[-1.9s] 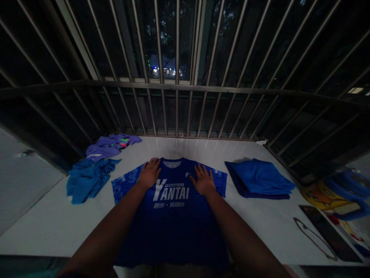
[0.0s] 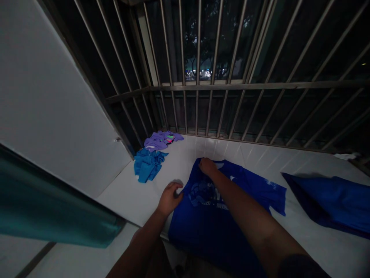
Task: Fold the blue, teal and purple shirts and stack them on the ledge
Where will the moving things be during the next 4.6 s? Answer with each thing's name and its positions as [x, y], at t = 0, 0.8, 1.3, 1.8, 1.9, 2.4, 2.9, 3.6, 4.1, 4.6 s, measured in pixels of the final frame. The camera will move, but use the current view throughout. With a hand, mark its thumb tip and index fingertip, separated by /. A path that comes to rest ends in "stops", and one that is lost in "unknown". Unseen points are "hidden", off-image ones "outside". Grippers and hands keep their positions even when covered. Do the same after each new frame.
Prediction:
blue Yantai marathon T-shirt: [223, 212] [218, 213] [218, 213] [216, 212] [217, 213] [215, 212] [215, 211] [215, 210] [214, 207] [218, 224]
left hand: [181, 193]/[182, 188] [181, 191]/[181, 186] [176, 190]/[182, 190] [178, 189]/[180, 189] [178, 189]/[181, 190] [179, 189]/[181, 191] [179, 189]/[180, 190] [183, 178]/[184, 176] [190, 162]/[187, 162] [176, 201]/[179, 199]
right hand: [198, 165]/[201, 163] [185, 192]/[188, 185] [204, 197]/[204, 195] unknown

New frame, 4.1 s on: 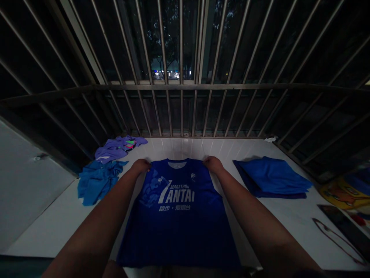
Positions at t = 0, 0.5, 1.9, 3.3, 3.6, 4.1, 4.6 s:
blue Yantai marathon T-shirt: [178, 208] [178, 226] [194, 217] [195, 201] [194, 206] [194, 209] [193, 209]
left hand: [153, 167]/[149, 167] [133, 216]/[138, 212] [163, 170]/[159, 171] [156, 164]/[156, 162] [152, 204]/[157, 203] [151, 206]/[154, 205] [154, 217]/[159, 203]
right hand: [204, 163]/[204, 164] [221, 216]/[218, 216] [216, 168]/[217, 164] [230, 164]/[225, 162] [236, 204]/[226, 200] [236, 210]/[228, 204] [238, 229]/[228, 212]

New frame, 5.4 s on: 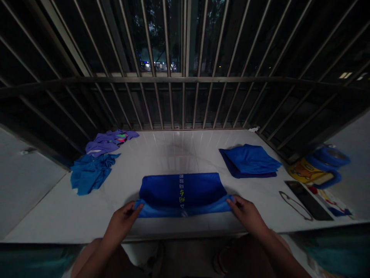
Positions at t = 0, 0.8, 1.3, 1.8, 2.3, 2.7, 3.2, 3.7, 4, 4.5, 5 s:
blue Yantai marathon T-shirt: [183, 197] [194, 194] [176, 196] [175, 196] [173, 196] [173, 195] [174, 196] [173, 198] [176, 198] [194, 200] [188, 187]
left hand: [141, 208]/[139, 214] [149, 199]/[148, 197] [154, 193]/[155, 198] [158, 186]/[158, 180] [157, 180]/[158, 180] [142, 191]/[145, 189] [146, 208]/[149, 201] [147, 207]/[151, 199] [158, 216]/[158, 202] [161, 214]/[165, 203] [163, 194]/[164, 182]
right hand: [227, 201]/[230, 209] [230, 179]/[232, 180] [153, 210]/[150, 205] [152, 224]/[152, 220] [149, 226]/[149, 222] [147, 217]/[152, 202] [156, 196]/[156, 194] [161, 189]/[161, 192] [199, 182]/[198, 184] [231, 196]/[230, 190] [211, 182]/[208, 174]

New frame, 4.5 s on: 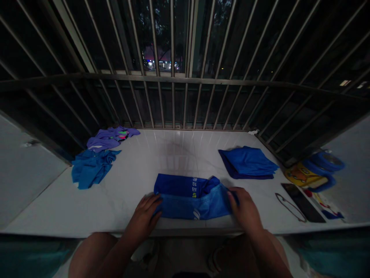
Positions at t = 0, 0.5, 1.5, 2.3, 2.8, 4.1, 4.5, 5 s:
blue Yantai marathon T-shirt: [193, 198] [186, 185] [181, 190] [182, 199] [183, 189] [183, 187] [183, 182] [183, 187]
left hand: [159, 210]/[163, 200] [161, 191]/[163, 179] [147, 201]/[150, 195] [149, 205]/[152, 200] [154, 154]/[154, 150] [167, 151]/[168, 150] [166, 143]/[168, 140] [165, 173]/[163, 163]
right hand: [228, 195]/[227, 190] [209, 181]/[206, 173] [219, 207]/[218, 209] [211, 182]/[211, 186] [205, 154]/[204, 152] [198, 148]/[197, 148] [195, 152]/[196, 145] [210, 165]/[209, 160]

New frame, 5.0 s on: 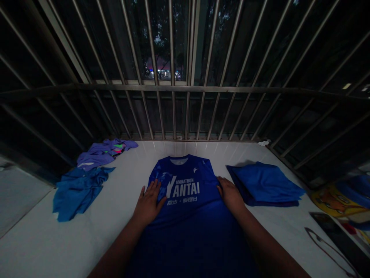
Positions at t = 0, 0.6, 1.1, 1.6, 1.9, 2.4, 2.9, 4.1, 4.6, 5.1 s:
blue Yantai marathon T-shirt: [186, 215] [186, 207] [183, 198] [185, 201] [185, 200] [185, 200] [185, 200] [186, 209] [189, 208] [190, 211]
left hand: [164, 197]/[162, 183] [154, 201]/[152, 180] [145, 194]/[152, 178] [146, 197]/[153, 188] [151, 196]/[153, 186] [146, 198]/[154, 191] [150, 192]/[151, 197] [177, 168]/[177, 171] [204, 166]/[202, 164] [199, 168]/[205, 165]
right hand: [218, 185]/[216, 178] [165, 182]/[168, 172] [156, 162]/[157, 162] [165, 170]/[169, 169] [156, 172]/[161, 170] [165, 174]/[166, 171] [159, 171]/[158, 164] [220, 187]/[217, 184] [222, 187]/[219, 188] [224, 192]/[218, 184]

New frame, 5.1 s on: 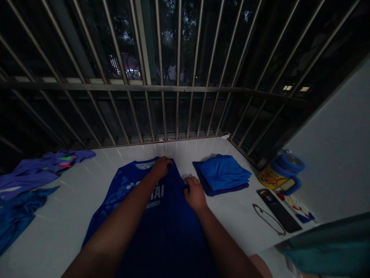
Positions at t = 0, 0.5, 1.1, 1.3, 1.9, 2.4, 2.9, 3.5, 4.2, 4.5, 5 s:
blue Yantai marathon T-shirt: [155, 216] [151, 219] [149, 221] [149, 221] [150, 217] [146, 225] [151, 238] [152, 235] [150, 226] [146, 246] [148, 248]
left hand: [166, 169]/[172, 166] [168, 181]/[169, 177] [173, 188]/[170, 178] [170, 187]/[168, 176] [125, 168]/[120, 169] [104, 197]/[102, 198] [108, 196]/[107, 193] [114, 197]/[112, 192] [108, 175]/[106, 175] [91, 218]/[90, 216] [91, 255]/[94, 250]
right hand: [189, 189]/[183, 182] [188, 189]/[183, 188] [189, 188]/[185, 185] [189, 188]/[185, 185] [169, 161]/[173, 161] [179, 176]/[180, 176] [183, 184]/[181, 182] [179, 181]/[176, 170] [182, 161]/[180, 159] [186, 186]/[182, 185] [198, 218]/[188, 212]

